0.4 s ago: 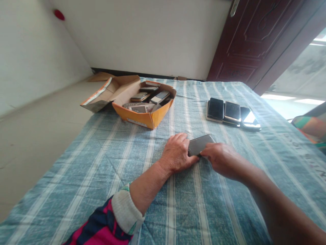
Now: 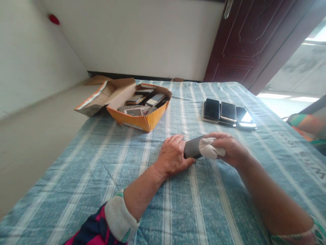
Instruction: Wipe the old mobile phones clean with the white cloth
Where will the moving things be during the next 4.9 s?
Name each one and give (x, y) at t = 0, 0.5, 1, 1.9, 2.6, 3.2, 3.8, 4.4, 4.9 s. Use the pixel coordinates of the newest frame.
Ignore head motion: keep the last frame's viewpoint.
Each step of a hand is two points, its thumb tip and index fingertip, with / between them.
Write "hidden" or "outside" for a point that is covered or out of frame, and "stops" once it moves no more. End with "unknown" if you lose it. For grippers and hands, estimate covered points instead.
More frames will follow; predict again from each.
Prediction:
dark grey smartphone: (195, 147) (194, 146) (194, 146) (193, 144) (195, 143) (197, 142) stops
white cloth: (209, 148) (211, 151) (212, 154) (215, 155) (216, 157) (215, 156) (216, 154) (214, 140) (213, 141)
left hand: (194, 160)/(187, 147) (194, 160)/(187, 146) (194, 160)/(187, 145) (188, 159)/(189, 143) (189, 157)/(190, 145) (192, 157)/(190, 151) (193, 156)/(191, 154) (194, 165)/(191, 149) (196, 168)/(192, 145)
right hand: (209, 145)/(202, 141) (211, 146)/(204, 143) (211, 149)/(203, 144) (214, 148)/(206, 145) (213, 149)/(208, 147) (213, 150)/(207, 147) (214, 148)/(208, 145) (213, 133)/(210, 131) (211, 134)/(208, 133)

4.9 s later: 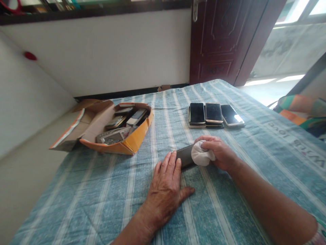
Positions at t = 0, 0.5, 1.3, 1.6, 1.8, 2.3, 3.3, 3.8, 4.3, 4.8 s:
dark grey smartphone: (186, 156) (187, 156) (187, 158) (187, 157) (187, 157) (185, 160) (178, 166) (183, 160) (185, 159) (187, 161)
left hand: (192, 187)/(182, 161) (190, 186)/(182, 161) (181, 176)/(184, 170) (183, 178)/(186, 165) (182, 177)/(185, 167) (179, 174)/(177, 159) (183, 174)/(175, 160) (185, 175)/(176, 161) (184, 174)/(176, 161) (187, 177)/(175, 160)
right hand: (198, 147)/(195, 145) (199, 147)/(196, 145) (200, 147)/(197, 145) (201, 147)/(197, 144) (201, 147)/(198, 144) (202, 145)/(199, 143) (181, 161)/(180, 166) (183, 167)/(180, 169) (187, 173)/(185, 175) (197, 156)/(194, 160)

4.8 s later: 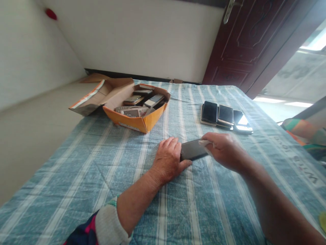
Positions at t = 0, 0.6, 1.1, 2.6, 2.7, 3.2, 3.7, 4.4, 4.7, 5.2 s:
white cloth: (205, 144) (188, 153) (195, 144) (202, 149) (198, 145) (191, 155) (207, 146) (193, 153) (197, 157) (216, 158)
right hand: (206, 145)/(202, 148) (192, 155)/(190, 156) (199, 145)/(196, 148) (203, 152)/(200, 155) (200, 147)/(197, 150) (196, 156)/(194, 158) (207, 149)/(206, 154) (198, 156)/(196, 157) (203, 158)/(201, 161) (211, 154)/(208, 153)

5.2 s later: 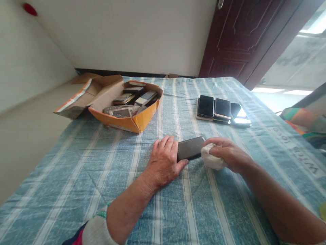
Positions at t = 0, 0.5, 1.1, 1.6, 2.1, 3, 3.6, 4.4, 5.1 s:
white cloth: (212, 157) (217, 153) (216, 155) (218, 154) (218, 156) (215, 157) (215, 146) (226, 134) (224, 134)
left hand: (187, 161)/(178, 144) (185, 161)/(177, 143) (190, 164)/(178, 147) (189, 163)/(177, 146) (190, 164)/(179, 142) (205, 186)/(212, 164) (190, 161)/(182, 141) (188, 161)/(190, 152) (189, 162)/(188, 153)
right hand: (207, 152)/(204, 152) (213, 144)/(207, 144) (210, 145)/(204, 144) (212, 142)/(207, 145) (211, 143)/(206, 147) (207, 145)/(203, 149) (213, 134)/(209, 134) (226, 125)/(226, 125) (224, 126)/(224, 126)

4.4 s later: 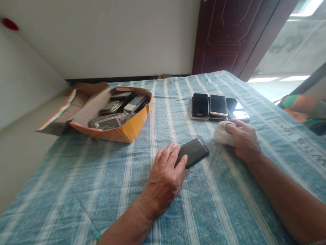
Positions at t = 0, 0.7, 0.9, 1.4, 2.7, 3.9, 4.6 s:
white cloth: (224, 133) (222, 134) (222, 135) (221, 135) (187, 159) (195, 159) (189, 165)
left hand: (186, 168)/(187, 158) (187, 170)/(184, 160) (186, 170)/(187, 159) (184, 169)/(183, 168) (189, 172)/(178, 156) stops
right hand: (223, 124)/(223, 123) (221, 125)/(221, 125) (221, 125)/(221, 125) (221, 126)/(220, 125) (186, 173)/(186, 175) (199, 160)/(192, 159) (193, 162)/(194, 169)

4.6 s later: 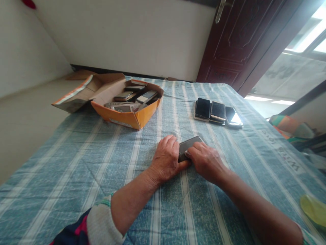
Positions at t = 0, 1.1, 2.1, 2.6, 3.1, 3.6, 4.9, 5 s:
white cloth: (188, 154) (198, 148) (188, 156) (204, 143) (187, 145) (187, 139) (187, 143) (182, 147)
right hand: (192, 152)/(192, 159) (199, 146)/(201, 152) (191, 155)/(193, 162) (205, 140)/(204, 143) (186, 153)/(184, 157) (189, 146)/(185, 149) (192, 153)/(182, 150) (187, 156)/(178, 154)

